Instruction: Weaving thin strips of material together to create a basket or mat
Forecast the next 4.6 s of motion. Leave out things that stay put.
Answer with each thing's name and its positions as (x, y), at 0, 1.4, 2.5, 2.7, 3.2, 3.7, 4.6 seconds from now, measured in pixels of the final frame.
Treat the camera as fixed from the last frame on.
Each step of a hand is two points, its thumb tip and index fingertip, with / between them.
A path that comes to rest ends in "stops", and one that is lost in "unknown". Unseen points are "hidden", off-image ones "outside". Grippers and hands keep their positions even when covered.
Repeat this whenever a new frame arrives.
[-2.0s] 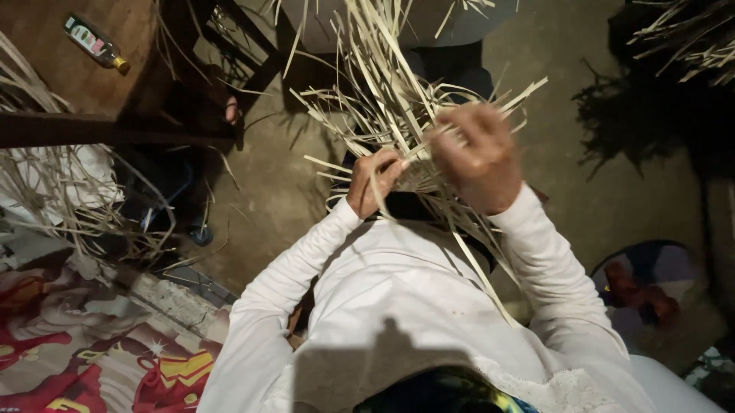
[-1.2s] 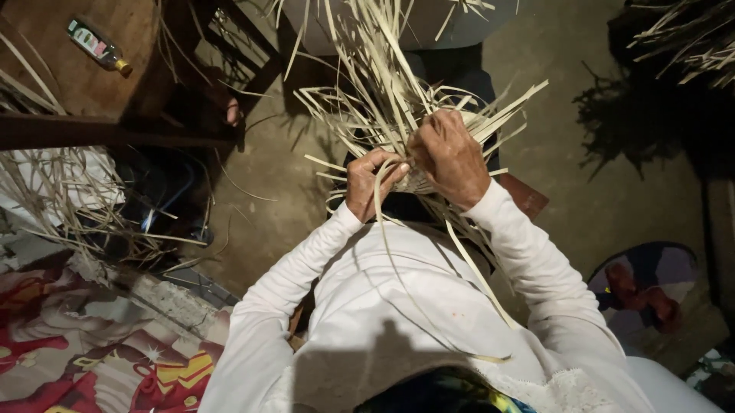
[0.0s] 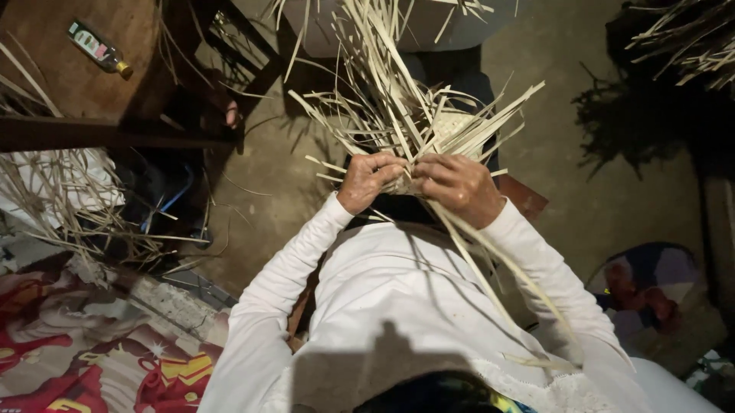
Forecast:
left hand: (401, 169)/(405, 165) (415, 163)/(412, 164) (417, 164)/(413, 152) (417, 164)/(417, 155) (406, 158)/(405, 167) (415, 156)/(408, 166) (420, 162)/(412, 175)
right hand: (411, 192)/(421, 189) (416, 169)/(424, 168) (424, 148)/(420, 141) (421, 151)/(416, 139) (428, 176)/(435, 172) (528, 196)/(509, 155) (428, 153)/(437, 151)

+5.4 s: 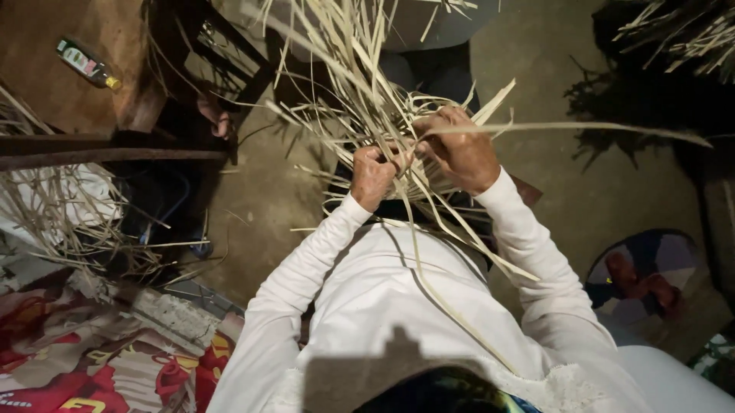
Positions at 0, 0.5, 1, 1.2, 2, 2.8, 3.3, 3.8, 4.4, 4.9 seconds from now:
partly woven straw basket: (413, 151) (408, 153) (394, 152) (395, 145) (420, 141) (418, 142) (415, 147) (415, 143) (412, 135) (404, 137)
left hand: (420, 146)/(413, 143) (411, 157)/(403, 147) (386, 157)/(387, 152) (379, 153)/(382, 157) (424, 113)/(412, 93) (433, 125)/(420, 132) (423, 140)/(410, 149) (414, 141)/(404, 159) (408, 131)/(400, 139) (394, 148)/(396, 146)
right hand: (418, 143)/(417, 127) (410, 155)/(418, 128) (381, 147)/(393, 136) (384, 141)/(393, 140) (438, 157)/(420, 160) (442, 127)/(439, 113) (429, 140)/(442, 136) (373, 264)/(368, 265) (412, 150)/(425, 107) (410, 153)/(406, 128)

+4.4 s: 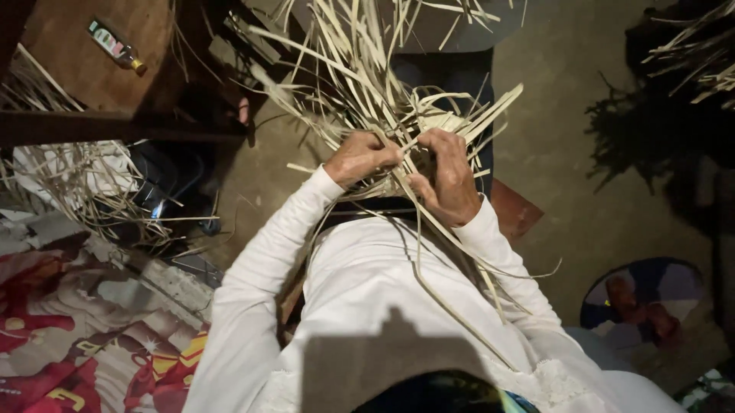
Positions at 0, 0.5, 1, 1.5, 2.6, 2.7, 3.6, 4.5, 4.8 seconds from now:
partly woven straw basket: (418, 147) (408, 151) (416, 156) (420, 158) (415, 159) (419, 157) (427, 130) (427, 146) (427, 146)
white foam box: (408, 21) (408, 21) (408, 21) (408, 21) (408, 21) (408, 21) outside outside outside
left hand: (407, 151)/(399, 156) (394, 164)/(396, 162) (397, 182)/(400, 174) (396, 176)/(397, 177) (389, 171)/(390, 180) (389, 168)/(379, 188) (400, 125)/(394, 139) outside outside
right hand: (404, 174)/(421, 134) (402, 177)/(401, 153) (395, 179)/(400, 172) (399, 190)/(401, 191) (445, 126)/(468, 134) (482, 87)/(517, 93) outside outside outside

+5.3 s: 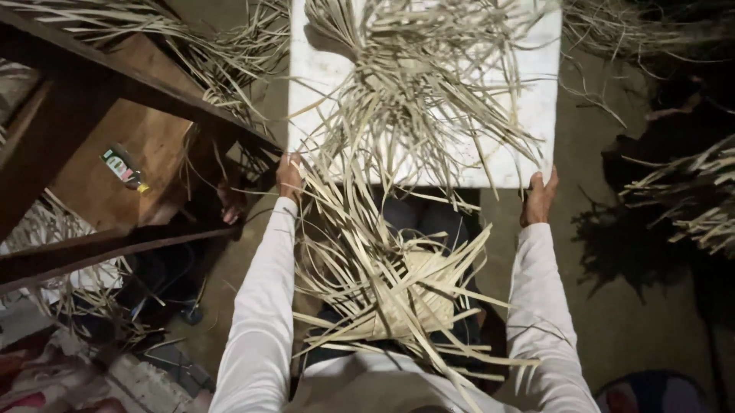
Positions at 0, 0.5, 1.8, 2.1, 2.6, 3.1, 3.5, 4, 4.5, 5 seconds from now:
partly woven straw basket: (407, 293) (407, 293) (395, 311) (396, 313) (400, 315) (394, 315) (394, 318) (394, 314) (393, 322) (393, 326)
white foam box: (423, 83) (423, 109) (412, 170) stops
left hand: (295, 153)/(292, 149) (297, 168)/(290, 161) (367, 317)/(359, 328) (371, 330)/(361, 331) (387, 344)/(387, 340) (381, 343)/(380, 333) (381, 351)/(378, 342) (384, 348)/(379, 338) (376, 350)/(376, 344) (371, 358)/(376, 370)
right hand: (541, 170)/(555, 165) (538, 189)/(552, 183) (438, 343)/(427, 330) (419, 349)/(411, 335) (410, 344)/(405, 330) (387, 353)/(384, 344) (380, 347)/(389, 341) (381, 344)/(390, 340) (371, 370)/(377, 356) (365, 366)/(373, 367)

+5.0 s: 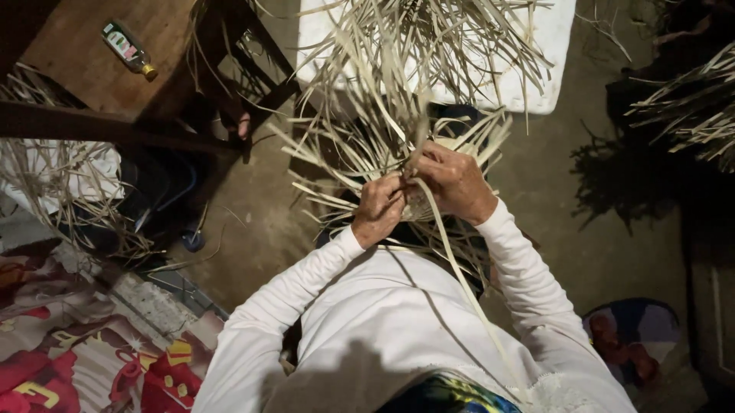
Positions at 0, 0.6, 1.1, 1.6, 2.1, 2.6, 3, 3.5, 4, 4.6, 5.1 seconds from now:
left hand: (407, 184)/(412, 193) (417, 177)/(414, 174) (412, 174)/(409, 182) (411, 180)/(413, 183) (415, 179)/(413, 173) (418, 187)/(418, 190) (420, 170)/(416, 176) (425, 172)/(416, 178) (423, 174)/(420, 178) (425, 167)/(421, 172) (429, 172)/(424, 176)
right hand: (407, 175)/(414, 175) (415, 219)/(413, 209) (431, 180)/(427, 162) (418, 170)/(428, 173) (428, 168)/(433, 162) (418, 173)/(429, 168) (447, 216)/(433, 199) (450, 176)/(448, 164) (435, 180)/(438, 175) (435, 162)/(438, 158) (446, 181)/(445, 175)

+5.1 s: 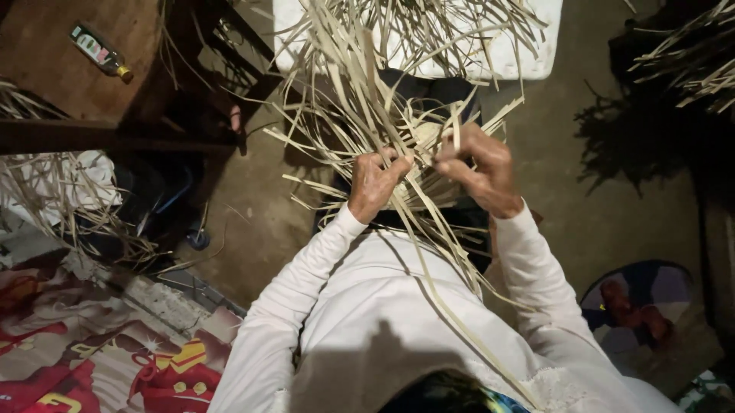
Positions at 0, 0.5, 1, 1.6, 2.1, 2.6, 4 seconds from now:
left hand: (415, 156)/(411, 161) (417, 156)/(383, 177) (423, 146)/(403, 173) (411, 154)/(406, 172) (418, 161)/(408, 171) (420, 140)/(409, 140) (389, 168)/(386, 169)
right hand: (431, 165)/(431, 159) (606, 227)/(538, 185) (423, 196)/(411, 186) (422, 158)/(422, 149) (435, 156)/(438, 158) (389, 228)/(375, 210) (382, 181)/(372, 172)

